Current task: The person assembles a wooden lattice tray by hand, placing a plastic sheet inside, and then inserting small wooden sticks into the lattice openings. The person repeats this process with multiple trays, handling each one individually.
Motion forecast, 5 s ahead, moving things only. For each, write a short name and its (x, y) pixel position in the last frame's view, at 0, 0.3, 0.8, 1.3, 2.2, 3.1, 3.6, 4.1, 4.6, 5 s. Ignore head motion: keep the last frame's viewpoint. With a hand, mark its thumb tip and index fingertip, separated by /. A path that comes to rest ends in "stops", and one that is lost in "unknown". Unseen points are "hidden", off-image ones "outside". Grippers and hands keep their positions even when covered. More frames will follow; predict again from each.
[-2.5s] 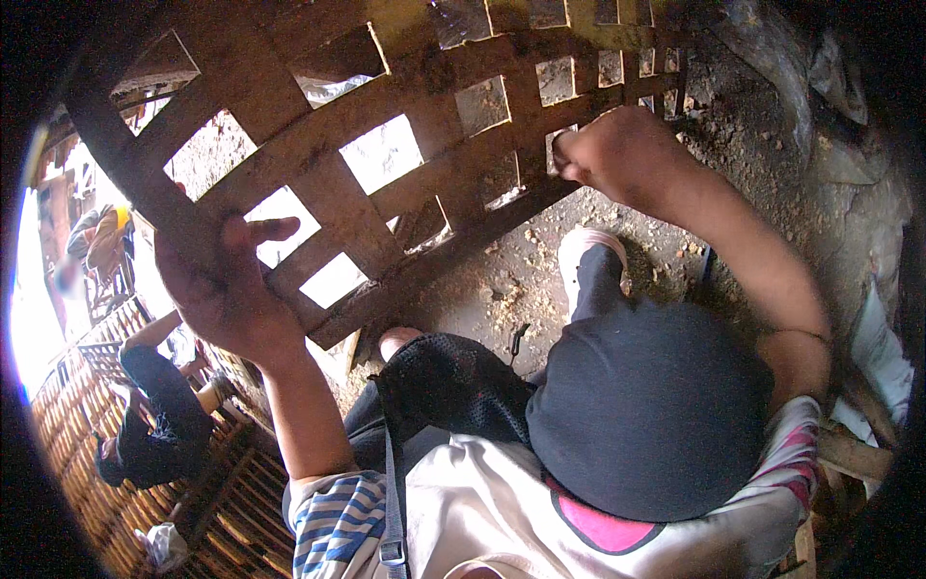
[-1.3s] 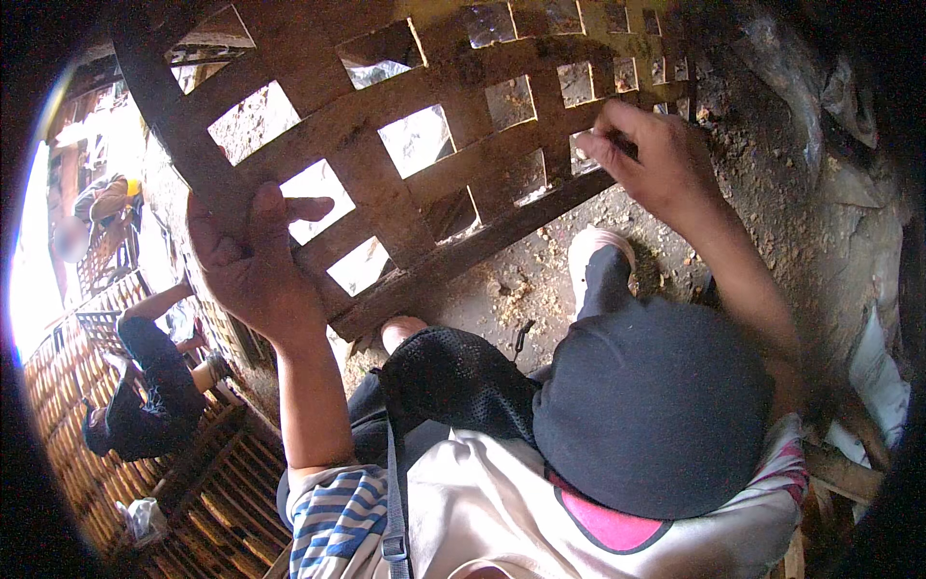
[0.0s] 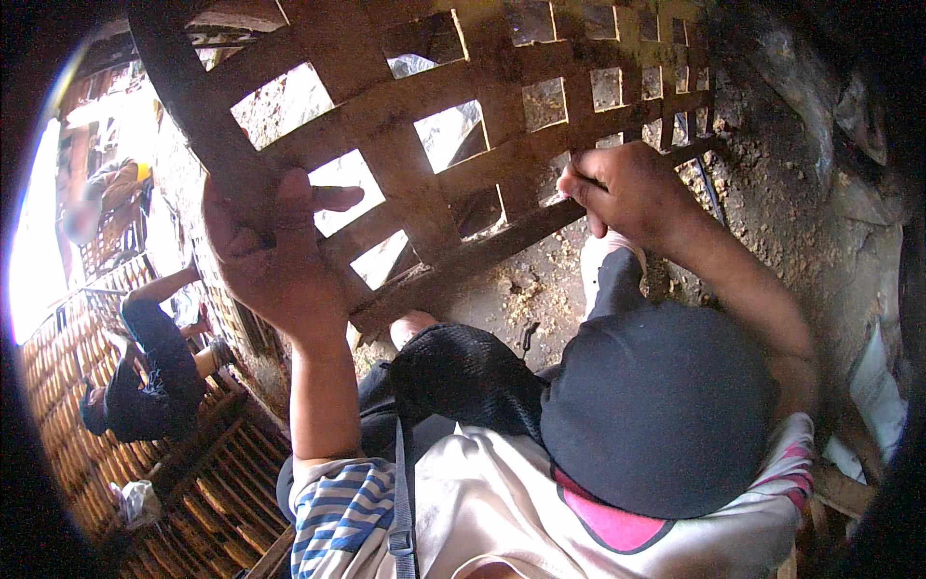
woven bamboo lattice tray: (470, 90) (466, 85) (460, 88) (469, 78) (529, 16) outside outside hidden outside outside
left hand: (295, 175)/(248, 150) (302, 179)/(259, 156) (296, 178)/(246, 153) (290, 172)/(250, 139) (277, 15)/outside outside outside unknown
right hand: (560, 186)/(578, 195) (552, 176)/(559, 202) (525, 230)/(523, 200) (525, 235)/(536, 212) (556, 240)/(579, 205) (549, 218)/(531, 200) (595, 145)/(612, 149) (678, 76)/(671, 20) (658, 49)/(657, 35) (643, 51)/(643, 57)

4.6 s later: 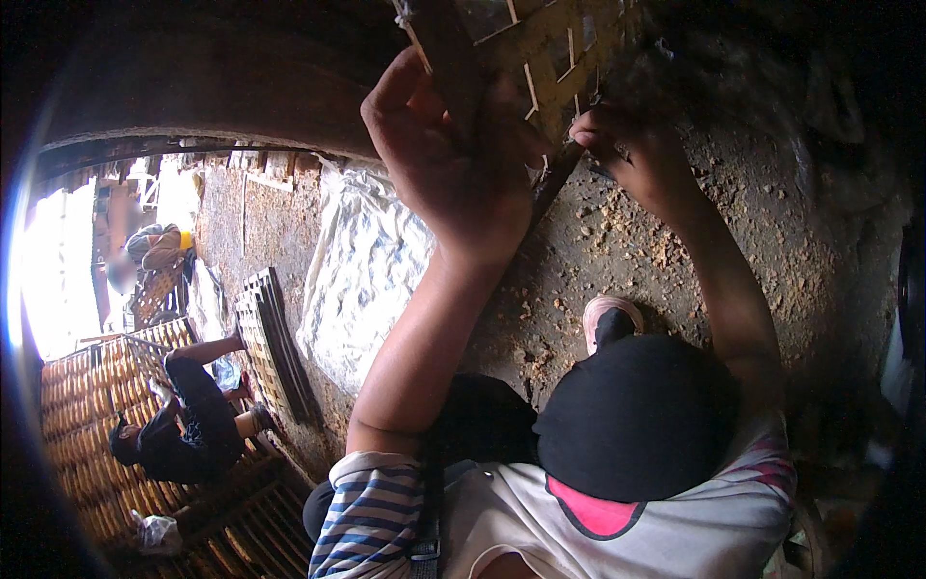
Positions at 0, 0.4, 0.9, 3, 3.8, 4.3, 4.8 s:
woven bamboo lattice tray: (535, 58) (545, 66) (532, 66) (520, 77) (494, 73) (387, 193) (321, 355)
left hand: (505, 89)/(421, 45) (524, 110)/(432, 68) (509, 92)/(410, 60) (504, 118)/(406, 96) (451, 116)/(375, 96) (186, 313)/(179, 288) (281, 433)/(277, 423)
right hand: (587, 139)/(583, 128) (575, 145)/(578, 148) (585, 155)/(574, 151) (613, 215)/(624, 216) (646, 114)/(637, 109) (682, 106)/(658, 84) (462, 264)/(453, 243)

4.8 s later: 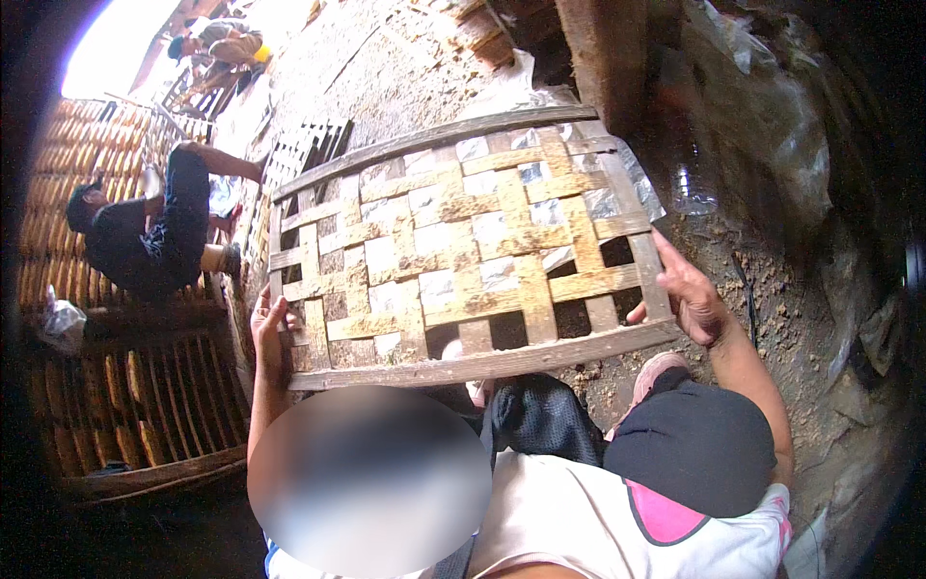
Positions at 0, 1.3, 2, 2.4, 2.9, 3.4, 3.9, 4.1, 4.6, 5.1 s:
woven bamboo lattice tray: (456, 246) (509, 196) stops
translucent plastic sheet: hidden hidden hidden hidden (838, 281) (808, 256) (820, 213) (802, 206) (805, 138) (774, 251)
left hand: (281, 297)/(278, 282) (358, 303)/(349, 292) (411, 285)/(417, 278) (456, 217)/(475, 213) (827, 268)/(803, 123) (762, 222)/(764, 183) (775, 128)/(772, 98) (772, 98)/(762, 84) unknown
right hand: (668, 264)/(640, 235) (784, 261)/(789, 258) (777, 171)/(780, 158) (838, 139)/(843, 129) (867, 172)/(877, 174) (864, 217)/(865, 212) (878, 228)/(883, 230) (868, 238)/(877, 221) (830, 201)/(823, 196) (821, 251)/(816, 245)

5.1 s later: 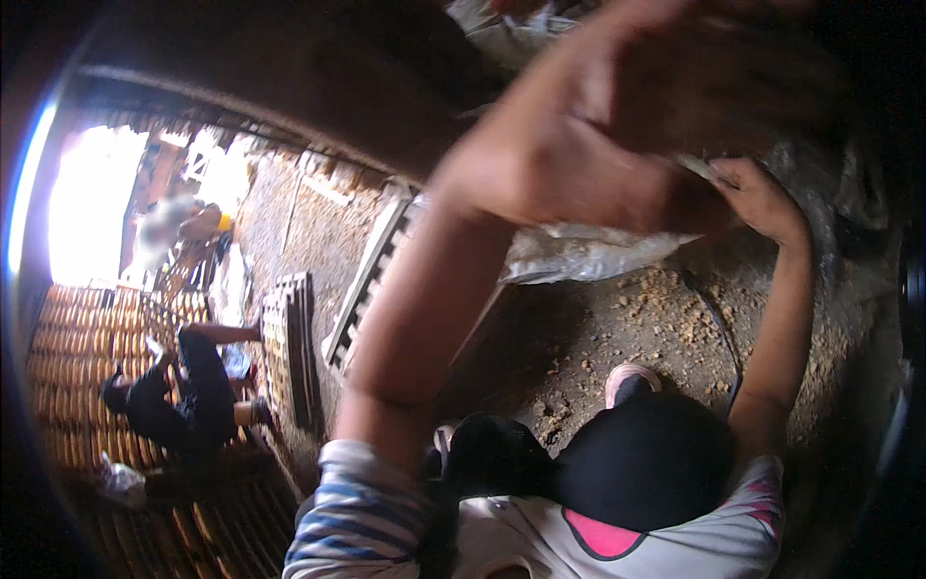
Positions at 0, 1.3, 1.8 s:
translucent plastic sheet: (593, 246) (655, 227) (631, 226)
left hand: (738, 12)/outside (714, 35)/outside (673, 175)/(682, 150)
right hand: (719, 184)/(715, 180) (714, 202)/(712, 188) (701, 186)/(704, 175)

